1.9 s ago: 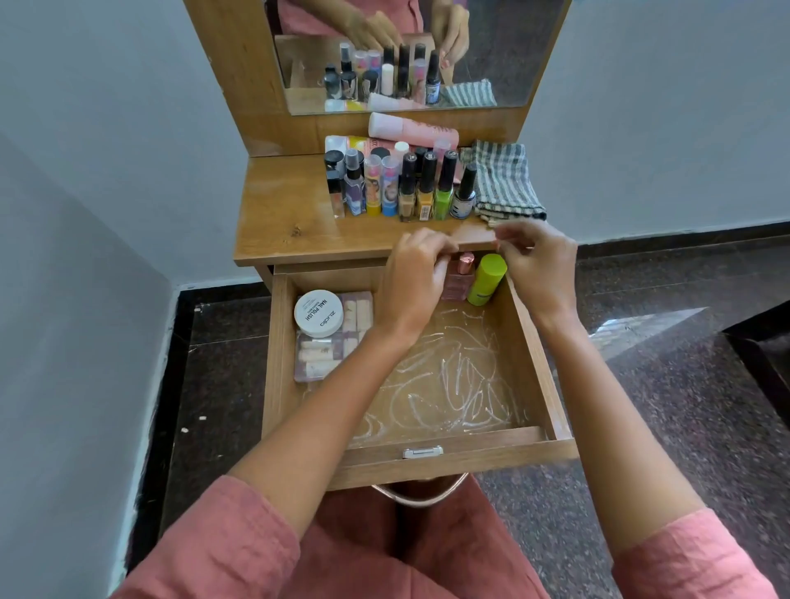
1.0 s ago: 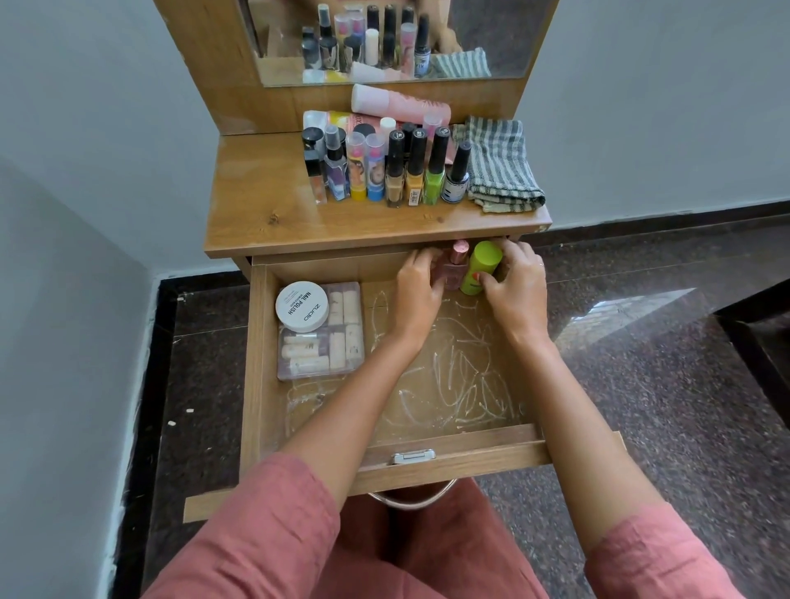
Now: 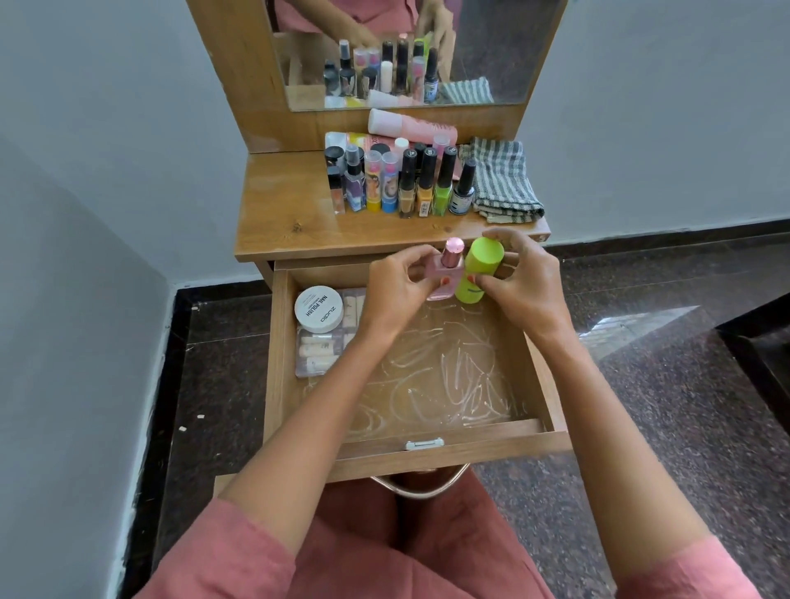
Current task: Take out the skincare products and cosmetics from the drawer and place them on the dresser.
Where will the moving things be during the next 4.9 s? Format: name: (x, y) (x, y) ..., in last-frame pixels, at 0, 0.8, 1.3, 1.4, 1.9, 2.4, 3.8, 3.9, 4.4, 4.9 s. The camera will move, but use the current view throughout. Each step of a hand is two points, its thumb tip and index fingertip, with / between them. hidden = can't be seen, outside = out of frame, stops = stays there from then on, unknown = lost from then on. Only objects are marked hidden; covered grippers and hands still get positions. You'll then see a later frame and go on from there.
pink perfume bottle: (446, 272) (365, 203) stops
lime green bottle: (478, 269) (408, 199) stops
clear plastic box: (327, 338) (327, 338) (327, 338) (327, 338) (327, 338) (333, 336) (355, 342) (358, 344) (362, 343) (372, 360)
round white jar: (318, 309) (318, 309) (318, 309) (318, 309) (318, 309) (318, 309) (336, 318) (337, 320) (337, 318) (350, 327)
left hand: (446, 276)/(442, 252) (364, 204)/(355, 175) (360, 206)/(345, 171) (355, 209)/(344, 172) (338, 275)/(337, 252) (333, 365)/(323, 346) (338, 352)/(321, 351) (340, 352)/(319, 351) (341, 320)/(318, 327) (355, 332)/(325, 332)
right hand: (473, 278)/(483, 234) (396, 203)/(416, 155) (395, 208)/(416, 156) (396, 212)/(421, 156) (422, 271)/(418, 253) (363, 374)/(381, 331) (392, 358)/(395, 347) (394, 358)/(397, 347) (381, 335)/(387, 355) (392, 351)/(403, 365)

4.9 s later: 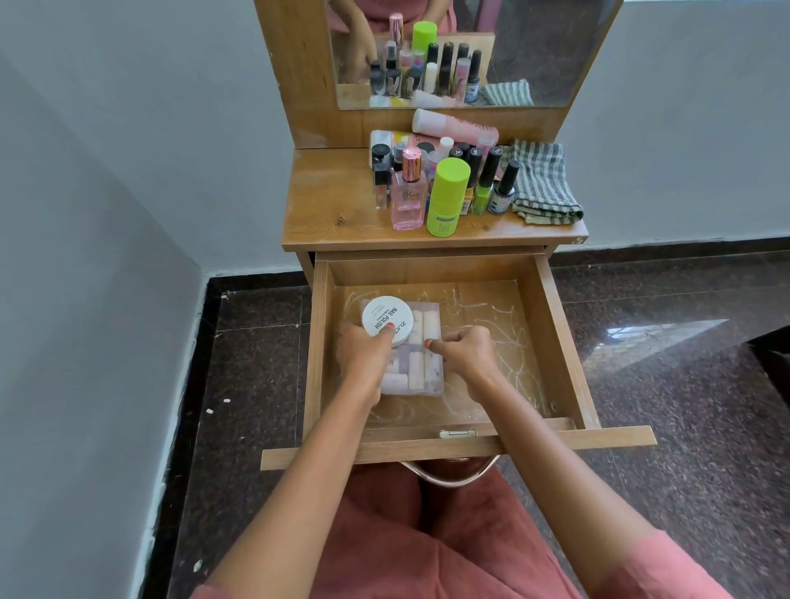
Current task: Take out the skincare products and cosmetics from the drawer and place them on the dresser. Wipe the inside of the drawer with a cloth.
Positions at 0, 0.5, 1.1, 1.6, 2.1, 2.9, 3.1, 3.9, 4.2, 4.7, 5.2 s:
clear plastic box: (407, 351) (391, 328) (315, 215) (318, 187) (323, 183) stops
round white jar: (388, 319) (367, 288) (290, 181) (299, 157) (305, 153) stops
green and white checked cloth: (543, 183) (543, 183) (543, 183) (543, 183) (543, 183) (543, 183) (543, 183) (543, 183) (543, 183) (544, 178) (556, 208)
left hand: (391, 323)/(361, 323) (363, 291)/(341, 287) (288, 183)/(285, 195) (297, 159)/(290, 168) (302, 153)/(299, 162) (338, 261)/(325, 238) (379, 293)/(370, 269) (510, 238)/(504, 217) (527, 223)/(515, 206) (535, 218)/(518, 201) (535, 240)/(526, 236)
right hand: (426, 344)/(435, 359) (418, 313)/(425, 320) (312, 242)/(339, 204) (331, 223)/(335, 178) (345, 213)/(339, 175) (390, 290)/(379, 266) (414, 309)/(406, 287) (559, 224)/(558, 215) (567, 190)/(582, 192) (562, 201)/(568, 211) (576, 217)/(586, 204)

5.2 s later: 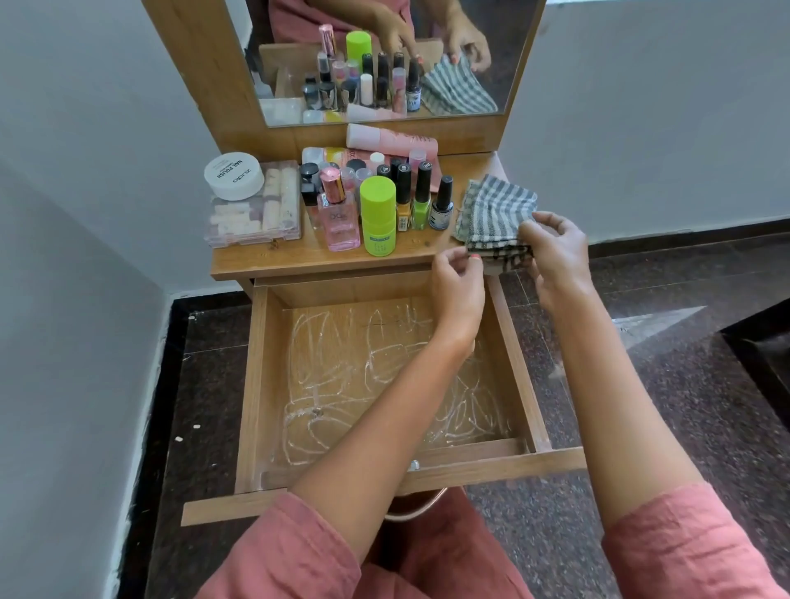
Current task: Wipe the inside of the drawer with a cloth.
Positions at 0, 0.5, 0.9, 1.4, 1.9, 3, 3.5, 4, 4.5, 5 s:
green and white checked cloth: (496, 220) (491, 323) (439, 361) (403, 360) (396, 359) (379, 331) (329, 334) (318, 330) (321, 377) (318, 388)
left hand: (474, 255)/(468, 250) (458, 284)/(486, 301) (423, 338)/(409, 328) (382, 352)/(376, 329) (284, 318)/(284, 296) (266, 335)/(253, 303) stops
right hand: (516, 228)/(526, 214) (509, 328)/(486, 284) (442, 369)/(429, 334) (417, 358)/(406, 332) (377, 361)/(400, 320) (356, 336)/(367, 300) (306, 340)/(308, 304) (291, 346)/(294, 317) (304, 399)/(285, 376) (317, 411)/(307, 396)

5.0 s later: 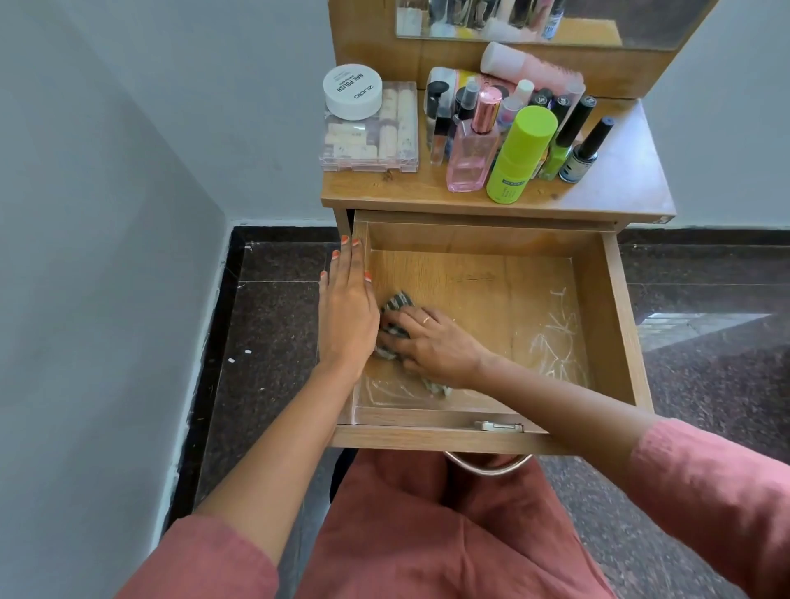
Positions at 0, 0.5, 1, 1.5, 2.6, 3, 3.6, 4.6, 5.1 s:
green and white checked cloth: (405, 333) (407, 279) (431, 286) (544, 290) (543, 292) (545, 317) (518, 323) (408, 306) (402, 367)
right hand: (404, 356)/(388, 340) (387, 286)/(377, 250) (424, 290)/(420, 254) (537, 292)/(545, 258) (552, 282)/(545, 266) (549, 314)/(547, 282) (503, 321)/(513, 270) (396, 332)/(372, 313) (405, 380)/(365, 389)

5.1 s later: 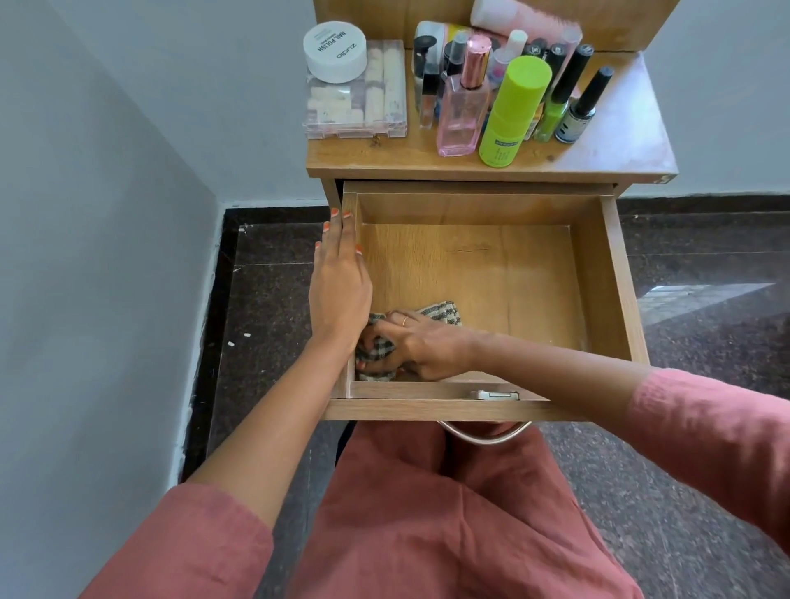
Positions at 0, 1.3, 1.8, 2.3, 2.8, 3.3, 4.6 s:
green and white checked cloth: (397, 341) (398, 343) (484, 342) (487, 341) (400, 339) (522, 341) (490, 246)
right hand: (401, 354)/(361, 364) (404, 352)/(361, 368) (488, 370)/(458, 378) (502, 359)/(469, 377) (412, 359)/(375, 373) (533, 358)/(513, 370) (485, 263)/(473, 233)

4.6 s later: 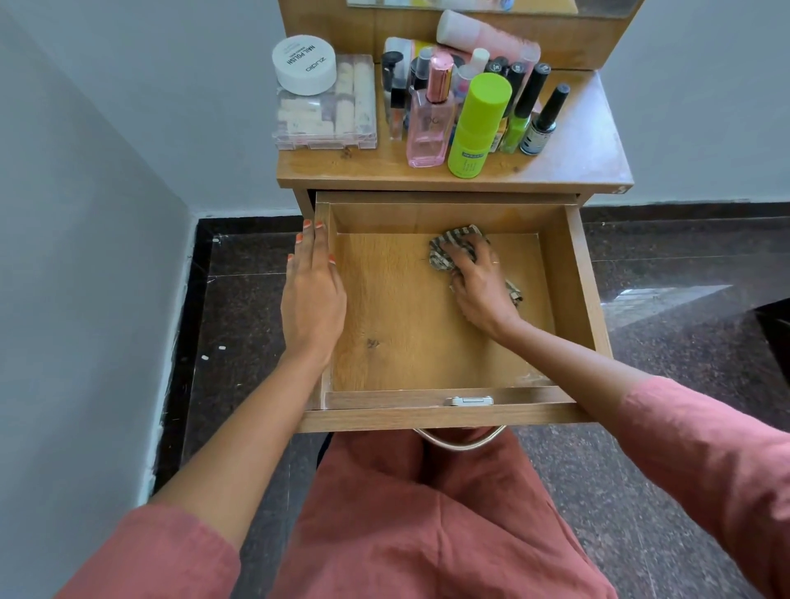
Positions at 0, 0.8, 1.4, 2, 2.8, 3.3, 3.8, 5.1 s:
green and white checked cloth: (463, 254) (489, 274) (515, 290) (527, 334) (510, 355) (515, 302) (522, 358) (519, 362)
right hand: (458, 271)/(446, 242) (493, 271)/(495, 246) (532, 278)/(522, 245) (554, 349)/(518, 306) (541, 353)/(501, 331) (535, 308)/(499, 272) (560, 341)/(513, 332) (548, 334)/(498, 328)

